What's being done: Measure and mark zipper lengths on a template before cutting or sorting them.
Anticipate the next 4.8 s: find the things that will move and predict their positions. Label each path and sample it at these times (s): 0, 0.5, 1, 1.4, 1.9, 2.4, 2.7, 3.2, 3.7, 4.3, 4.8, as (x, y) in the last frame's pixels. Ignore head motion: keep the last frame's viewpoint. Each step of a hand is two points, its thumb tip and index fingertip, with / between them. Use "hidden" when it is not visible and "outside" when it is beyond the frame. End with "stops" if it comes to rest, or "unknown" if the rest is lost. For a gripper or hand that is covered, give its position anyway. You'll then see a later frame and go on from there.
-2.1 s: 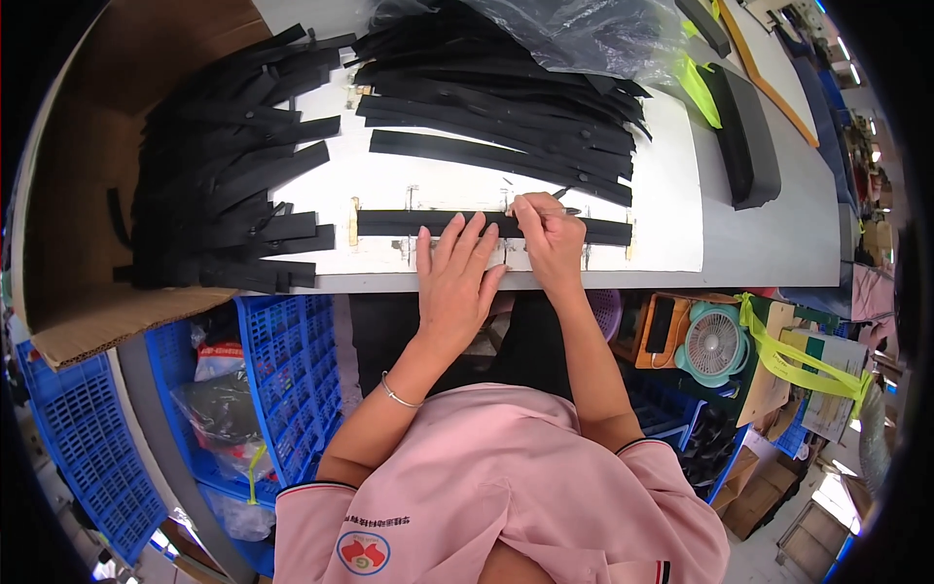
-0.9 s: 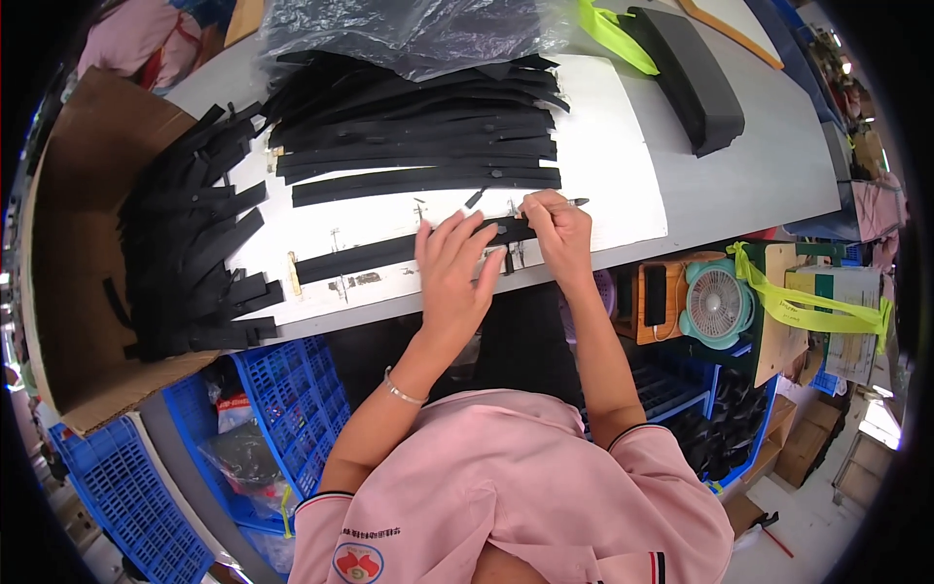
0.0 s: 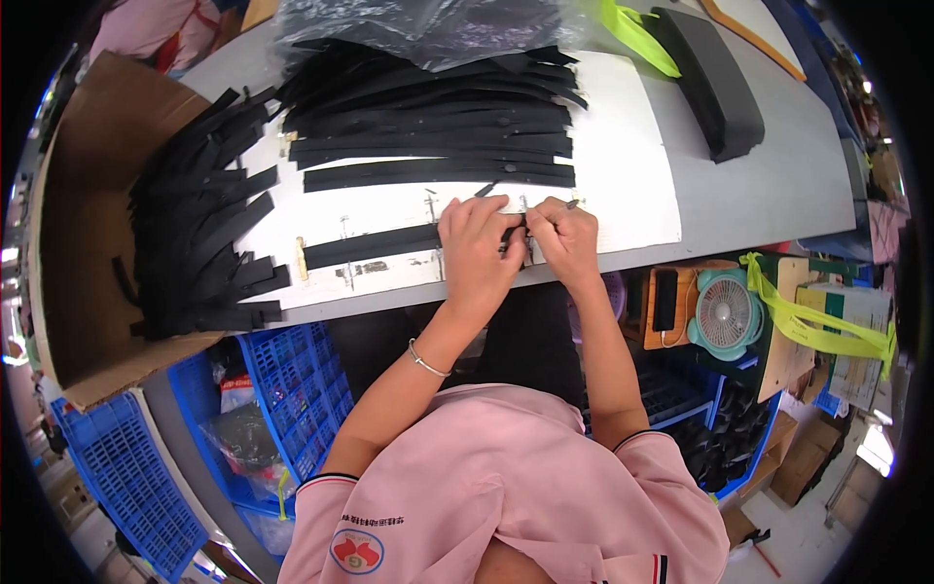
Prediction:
silver marking pen: (555, 213) (604, 220) (581, 216) (578, 221) (537, 280) (525, 289) (544, 290) (567, 288) (578, 273) (407, 222) (404, 226)
black zipper: (441, 237) (449, 196) (437, 192) (437, 192) (437, 192) hidden hidden hidden hidden hidden hidden
black zipper: hidden hidden hidden (212, 299) (390, 252) (392, 254) (417, 247) (445, 239) (451, 230) stops
stack of black zippers: (430, 109) (430, 109) (430, 109) (430, 109) (430, 109) (418, 78) (427, 84) (428, 101) stops
left hand: (518, 234)/(515, 224) (496, 203)/(501, 159) (323, 267)/(318, 226) (285, 255)/(288, 243) (501, 227)/(502, 198) (475, 77)/(472, 29) (481, 88)/(483, 36) (446, 264)/(430, 203) (386, 291)/(347, 253) stops
right hand: (530, 215)/(531, 227) (575, 203)/(562, 208) (567, 189)/(556, 172) (554, 190)/(546, 171) (525, 247)/(525, 226) (522, 251)/(521, 235) (540, 251)/(542, 240) (562, 250)/(562, 231) (575, 242)/(572, 224) (370, 228)/(371, 228) (371, 234)/(374, 229)

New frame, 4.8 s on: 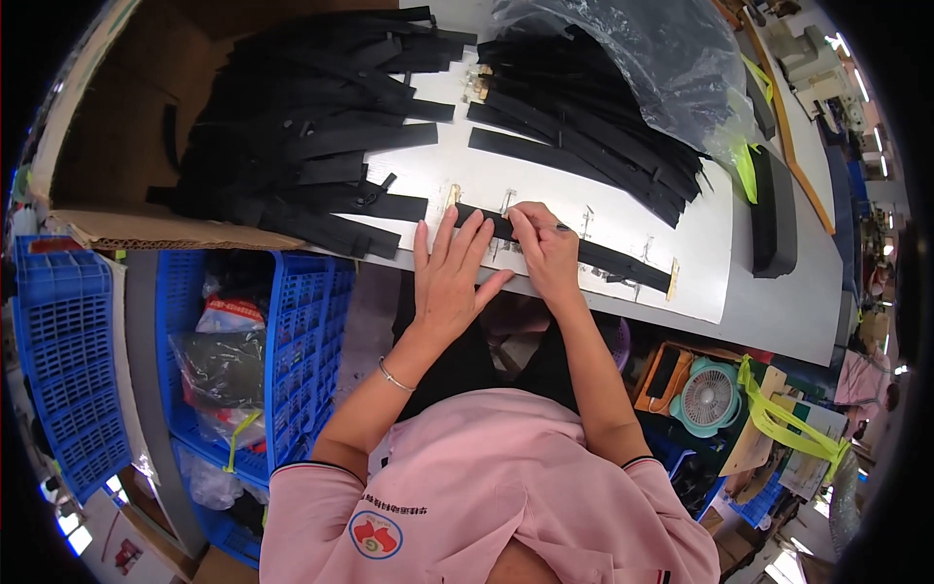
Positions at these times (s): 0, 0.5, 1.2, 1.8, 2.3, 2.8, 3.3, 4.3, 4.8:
silver marking pen: (546, 223) (539, 231) (611, 247) (605, 250) (664, 272) (662, 271) (658, 273) (684, 284) (679, 281)
black zipper: (569, 248) (567, 248) (565, 248) (565, 249) (565, 248) (569, 250) (565, 252) (589, 196) (633, 205)
left hand: (502, 272)/(487, 225) (500, 273)/(487, 225) (528, 283)/(512, 227) (557, 290)/(559, 250) (550, 286)/(556, 248) (619, 280)/(626, 263) (619, 273)/(625, 265) (604, 220)/(602, 181) (299, 129)/(259, 138)
right hand: (514, 216)/(512, 213) (509, 225)/(506, 228) (592, 234)/(585, 242) (581, 241)/(575, 251) (642, 257)/(629, 263) (646, 256)/(636, 259) (643, 259)/(634, 267) (678, 264)/(666, 253) (668, 262)/(656, 254)

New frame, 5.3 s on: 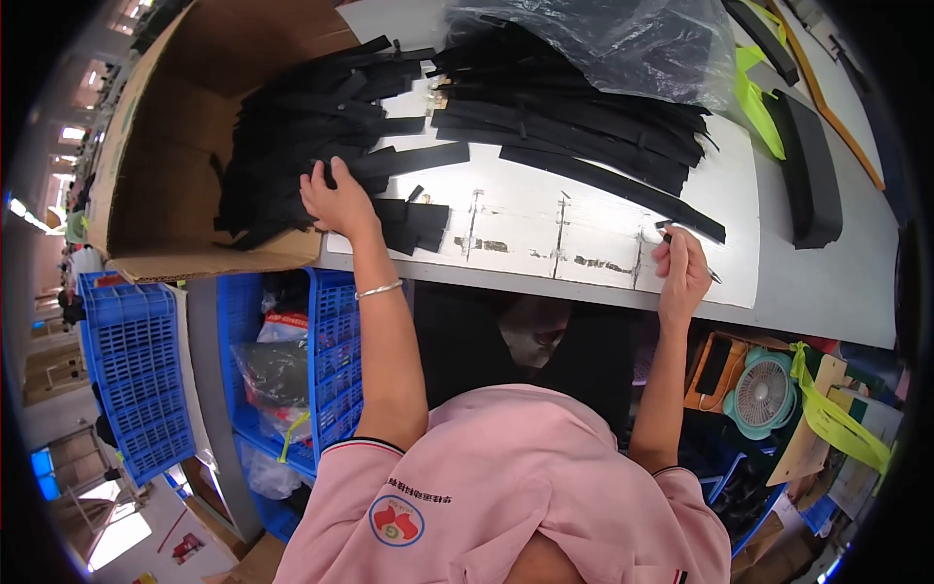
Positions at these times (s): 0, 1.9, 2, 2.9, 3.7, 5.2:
silver marking pen: (692, 258) (662, 310) (661, 308) (599, 251) (530, 219) (604, 233)
left hand: (339, 159)/(319, 163) (491, 231)/(456, 192) (505, 240)/(477, 196) unknown
right hand: (673, 238)/(665, 226) (661, 281)/(664, 260) (661, 281)/(665, 260) (576, 236)/(564, 229) (496, 212)/(498, 212) (577, 221)/(575, 229)

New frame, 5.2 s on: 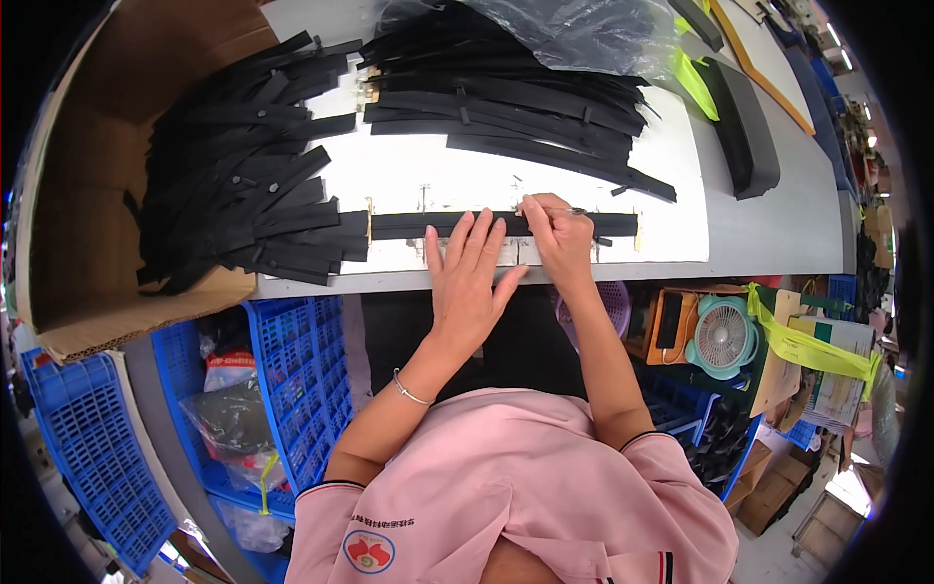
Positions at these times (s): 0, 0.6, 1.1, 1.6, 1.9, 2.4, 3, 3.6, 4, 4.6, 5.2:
silver marking pen: (556, 210) (543, 213) (613, 283) (627, 214) (623, 213) (616, 215) (616, 222) (651, 220) (643, 208) (587, 264) (631, 273)
black zipper: (506, 223) (507, 222) (511, 223) (511, 222) (515, 222) (508, 225) (504, 222) (516, 163) stops
black zipper: hidden hidden hidden hidden hidden hidden hidden hidden (267, 241) (435, 214) (507, 214)
left hand: (519, 272)/(500, 224) (509, 264)/(496, 224) (499, 265)/(488, 223) (495, 265)/(486, 224) (563, 248)/(564, 219) (575, 232)/(578, 221) (576, 235)/(576, 214) (557, 191)/(546, 155) (298, 230)/(299, 207) (539, 235)/(541, 206) (439, 253)/(408, 212)
right hand: (527, 203)/(524, 211) (518, 210)/(519, 223) (599, 254)/(605, 246) (606, 202)/(593, 212) (602, 202)/(592, 213) (596, 205)/(592, 209) (599, 211)/(591, 220) (632, 201)/(615, 205) (628, 194)/(613, 196) (574, 234)/(581, 210) (622, 242)/(627, 220)

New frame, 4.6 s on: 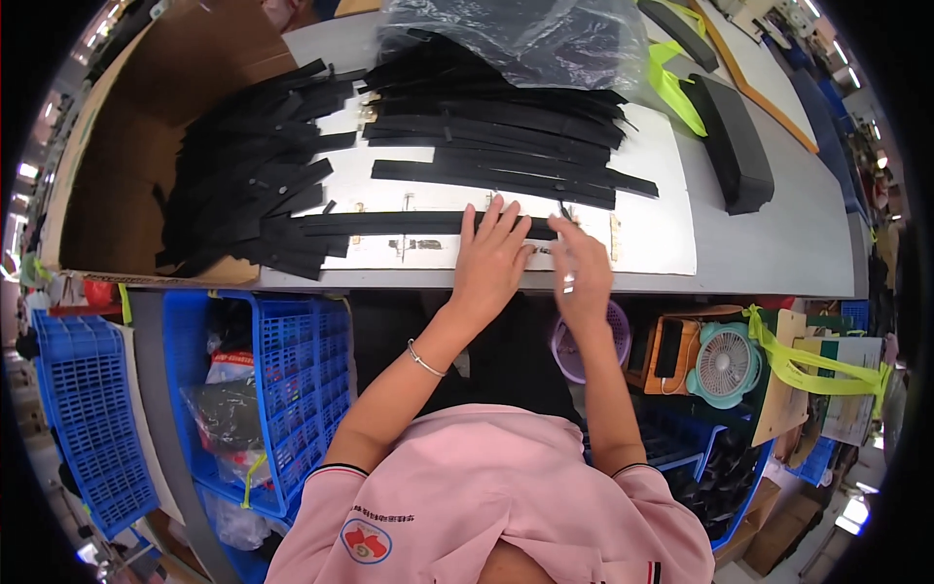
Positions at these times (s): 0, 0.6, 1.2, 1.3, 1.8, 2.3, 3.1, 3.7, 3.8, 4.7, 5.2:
silver marking pen: (568, 274) (616, 288) (473, 202) (460, 203) (456, 207) (448, 214) (537, 210) (530, 214) (526, 215) (614, 224) (605, 232)
black zipper: (426, 223) (491, 225) (486, 227) (485, 227) (485, 227) (484, 226) (485, 229) (487, 230) stops
left hand: (523, 247)/(525, 219) (428, 260)/(402, 219) unknown
right hand: (556, 245)/(560, 221) (608, 257)/(611, 234) (442, 202)/(438, 204) (430, 202)/(431, 204) (426, 207)/(431, 207) (421, 220)/(425, 227) (511, 203)/(505, 212) (503, 213)/(504, 224) (501, 216)/(503, 227) (590, 218)/(583, 228) (584, 220)/(580, 229)

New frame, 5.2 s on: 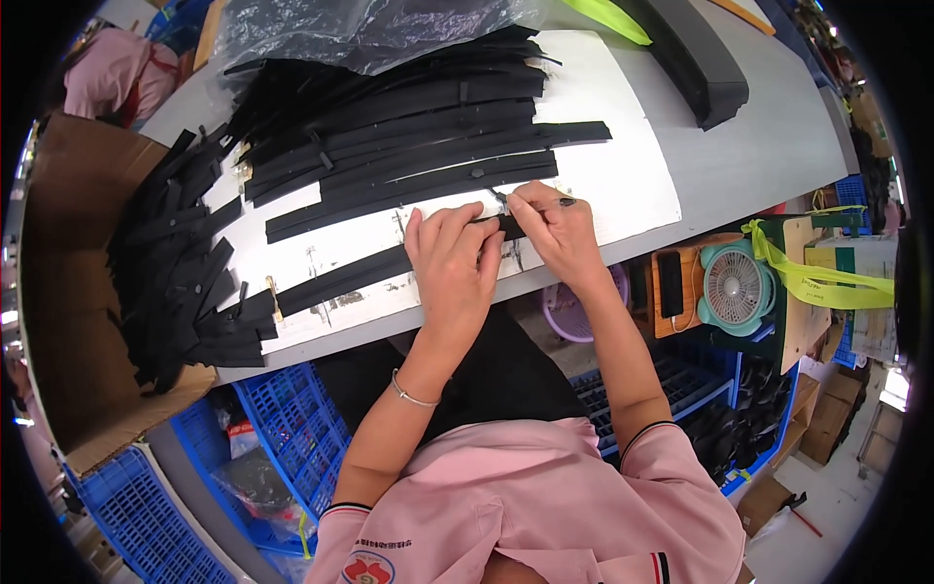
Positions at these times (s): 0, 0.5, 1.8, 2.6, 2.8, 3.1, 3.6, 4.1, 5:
silver marking pen: (547, 203) (540, 203) (581, 181) (514, 272) (526, 286) (583, 261) (580, 257) (365, 242) (359, 262)
black zipper: (412, 257) (407, 253) (449, 198) stops
black zipper: hidden hidden (226, 344) (351, 264) (365, 257) (408, 246) (409, 250) (408, 253) (403, 255)
left hand: (495, 236)/(493, 226) (495, 233)/(493, 222) (258, 358)/(245, 338) (480, 250)/(459, 202) (468, 277)/(438, 224) (404, 301)/(364, 259) (369, 311)/(317, 278) stops
right hand: (516, 198)/(516, 208) (512, 210)/(514, 219) (559, 167)/(548, 180) (486, 245)/(480, 216) (498, 262)/(492, 229) (556, 236)/(552, 199) (551, 227)/(539, 196) (332, 256)/(335, 254) (329, 277)/(337, 277)

